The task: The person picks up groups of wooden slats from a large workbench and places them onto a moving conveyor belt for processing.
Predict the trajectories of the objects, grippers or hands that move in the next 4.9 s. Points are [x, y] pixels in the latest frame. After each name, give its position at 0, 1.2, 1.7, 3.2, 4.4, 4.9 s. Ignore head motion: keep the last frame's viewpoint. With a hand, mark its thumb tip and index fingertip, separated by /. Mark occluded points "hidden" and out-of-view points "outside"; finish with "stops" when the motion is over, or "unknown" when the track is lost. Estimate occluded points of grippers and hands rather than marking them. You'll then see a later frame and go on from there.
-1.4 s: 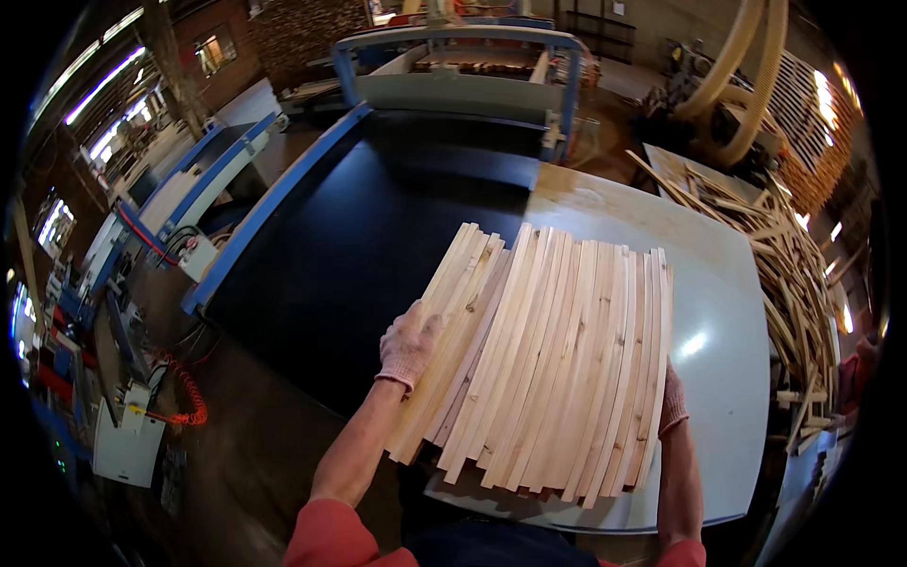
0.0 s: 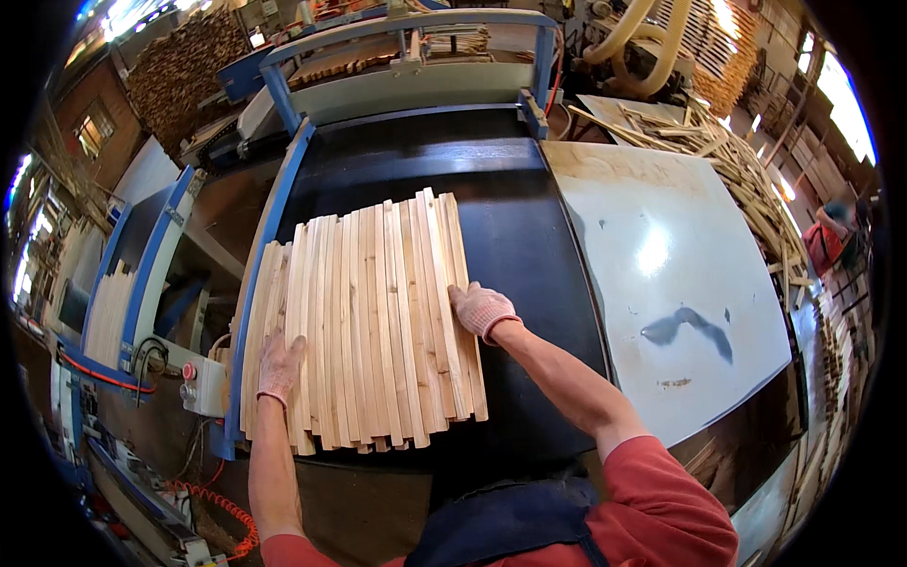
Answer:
batch of pale wooden slats: [366, 323] [362, 327] [323, 327] stops
flat layer of pale wooden slats: hidden [379, 323] [488, 313] [489, 308] [493, 169] [493, 169]
narrow bunch of wooden slats: hidden hidden hidden [622, 303] [655, 329] [655, 329]
left hand: [298, 340]/[286, 329] [306, 357]/[299, 330] [461, 347]/[441, 315] [524, 349]/[492, 315] [220, 406]/[186, 390] [373, 493]/[382, 485]
right hand: [459, 295]/[462, 290] [423, 313]/[456, 308] [591, 298]/[592, 291] [612, 291]/[623, 273] [603, 327]/[610, 304] [586, 366]/[595, 351]

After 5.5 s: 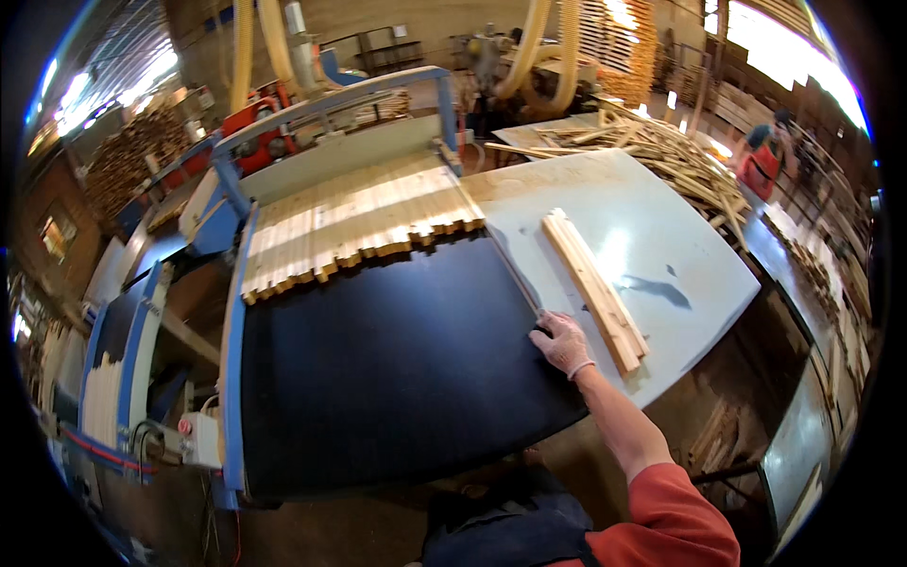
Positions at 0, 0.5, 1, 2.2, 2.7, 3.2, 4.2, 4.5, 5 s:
left hand: [421, 536]/[423, 535] [458, 484]/[454, 487] [520, 479]/[505, 480] [667, 388]/[655, 393] [716, 346]/[709, 350] [735, 314]/[730, 318] [804, 261]/[798, 260] [808, 257]/[802, 250] [809, 257]/[807, 252]
right hand: [534, 334]/[540, 316] [537, 462]/[539, 434] [617, 548]/[614, 548] [699, 501]/[694, 503] [725, 440]/[719, 446] [784, 376]/[777, 383] [814, 301]/[811, 310] [822, 284]/[825, 290] [821, 280]/[823, 284]

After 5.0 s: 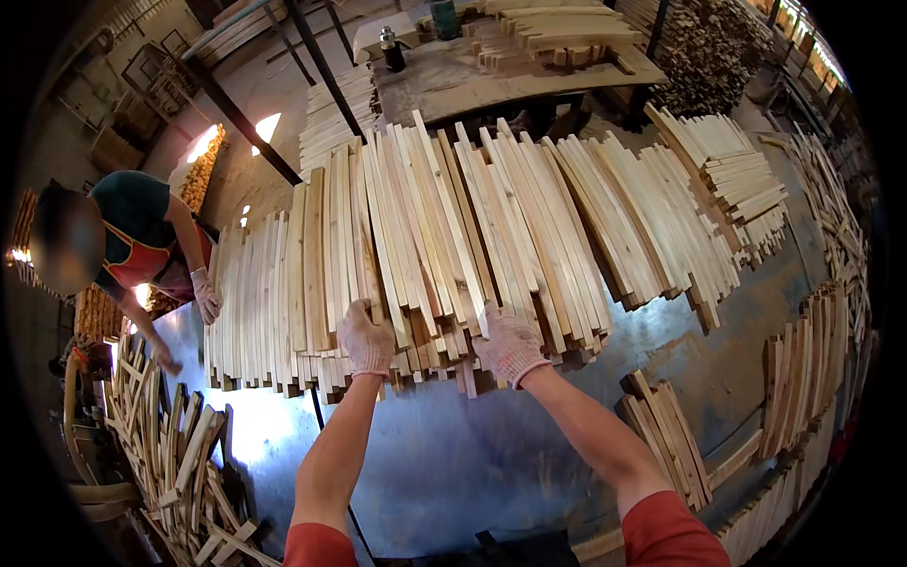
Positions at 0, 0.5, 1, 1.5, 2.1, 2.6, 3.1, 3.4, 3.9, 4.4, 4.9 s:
small bundle of wooden slats: [422, 234] [415, 236] [441, 391] [539, 491] [604, 485] [615, 490] [633, 467] stops
small stack of wooden slats: [666, 439] [666, 439] [666, 439] [666, 439] [666, 439] [666, 439] [673, 431] [678, 429] [686, 418] stops
single wide wooden slat: hidden hidden hidden hidden [634, 463] [632, 473] [653, 455] [663, 450] [661, 444] [697, 483] [680, 492]
left hand: [382, 318]/[368, 305] [397, 311]/[382, 310] [423, 450]/[417, 438] [522, 566]/[510, 545] [589, 542]/[579, 544] [580, 500]/[566, 507] [615, 478]/[601, 485] [623, 478]/[608, 487] [616, 487]/[602, 499] [502, 532]/[496, 535] [465, 536]/[465, 538]
right hand: [477, 343]/[493, 318] [441, 301]/[476, 276] [472, 442]/[503, 414] [573, 546]/[595, 519] [635, 503]/[643, 491] [615, 511]/[634, 491] [686, 443]/[703, 432] [695, 451]/[711, 438] [669, 517]/[676, 514] [693, 545]/[702, 533] [654, 562]/[646, 557]

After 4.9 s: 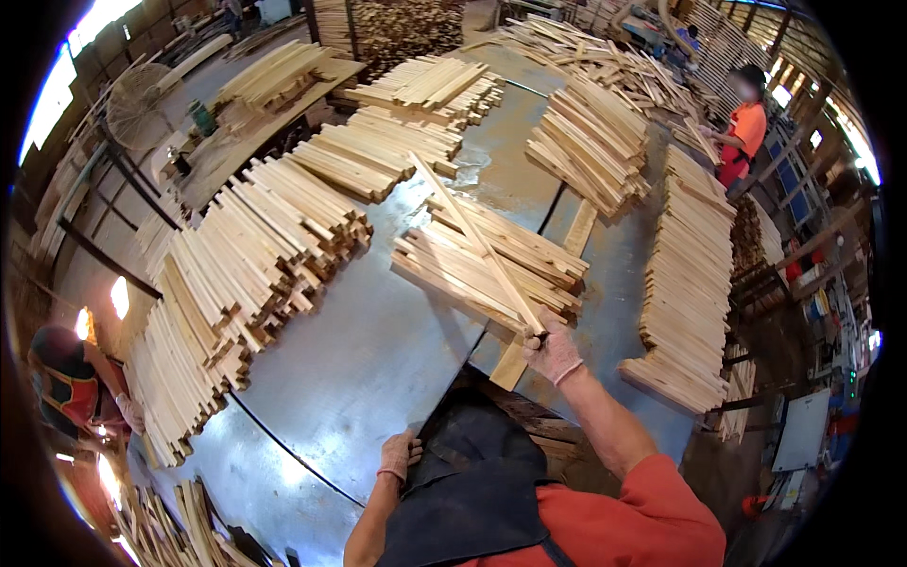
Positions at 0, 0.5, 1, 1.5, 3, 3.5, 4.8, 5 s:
single wide wooden slat: [478, 244] [386, 226] [288, 227] [267, 220] [276, 229] [285, 239] [316, 273] [330, 277]
wide bundle of wooden slats: [283, 227] [283, 227] [283, 227] [283, 227] [283, 243] [293, 253] [333, 292] [345, 295]
left hand: [410, 431]/[415, 436] [382, 452]/[388, 455] [353, 415]/[359, 420] [298, 347]/[291, 357] [280, 316]/[266, 325] [280, 322]/[270, 337] [307, 356]/[310, 350] [325, 366]/[321, 361]
right hand: [544, 310]/[534, 313] [438, 334]/[435, 332] [334, 277]/[338, 276] [352, 249]/[353, 252] [336, 224]/[356, 221] [335, 224]/[354, 219] [382, 259]/[386, 256] [402, 266]/[406, 263]

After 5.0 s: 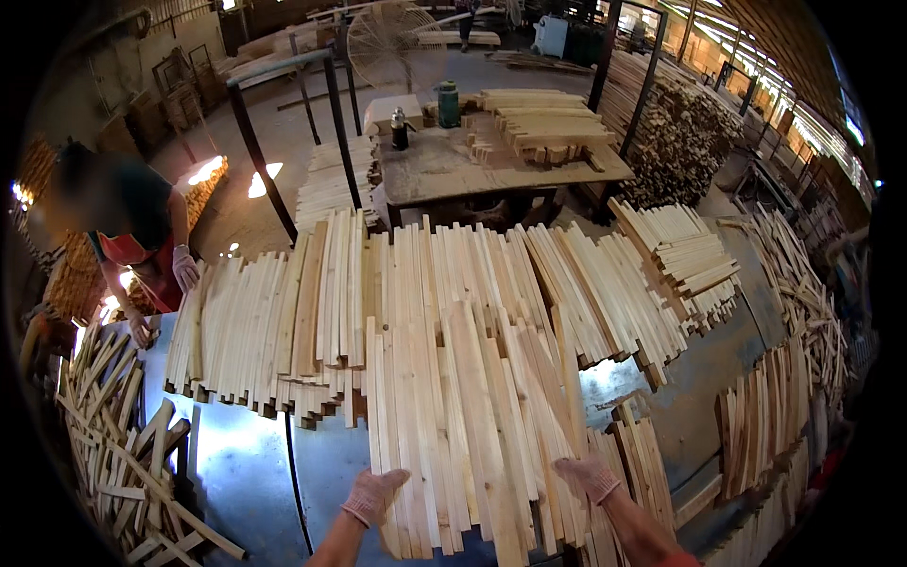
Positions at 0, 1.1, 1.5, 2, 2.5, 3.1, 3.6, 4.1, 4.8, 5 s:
right hand: [555, 464]/[559, 456] outside unknown

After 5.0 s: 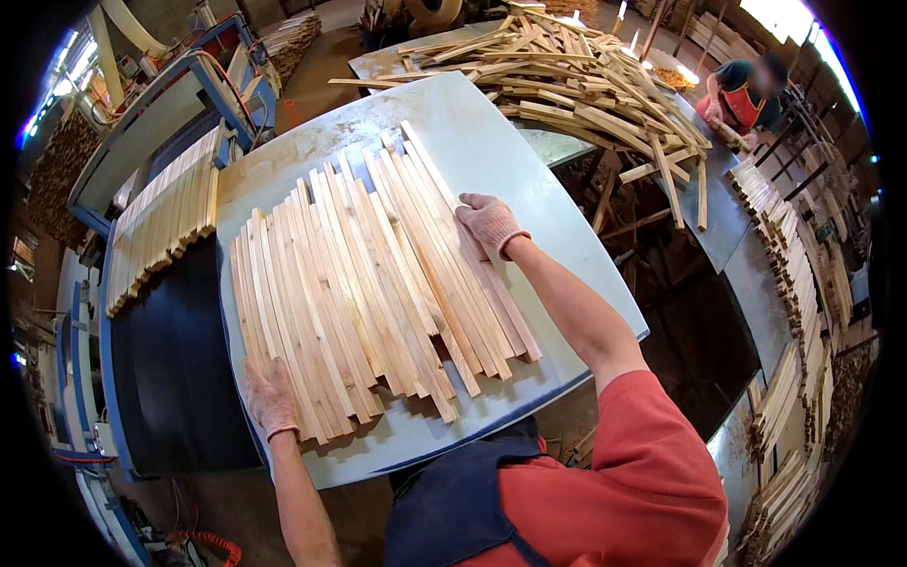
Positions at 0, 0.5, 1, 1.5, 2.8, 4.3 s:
narrow bunch of wooden slats: [259, 326] [260, 316] [269, 318] [288, 319] [116, 402] hidden
single wide wooden slat: [390, 295] [387, 290] [396, 283] [395, 257] [154, 387] hidden
wide bundle of wooden slats: [373, 291] [371, 284] [372, 290] [367, 270] [148, 387] hidden
left hand: [280, 363]/[244, 359] [282, 361]/[248, 361] [295, 355]/[261, 353] [296, 348]/[263, 343] [133, 395]/[123, 395] [514, 447]/[515, 445]
right hand: [460, 209]/[464, 199] [470, 206]/[474, 196] [480, 203]/[484, 189] [473, 184]/[482, 194] [174, 359]/[190, 358] [510, 529]/[504, 531]

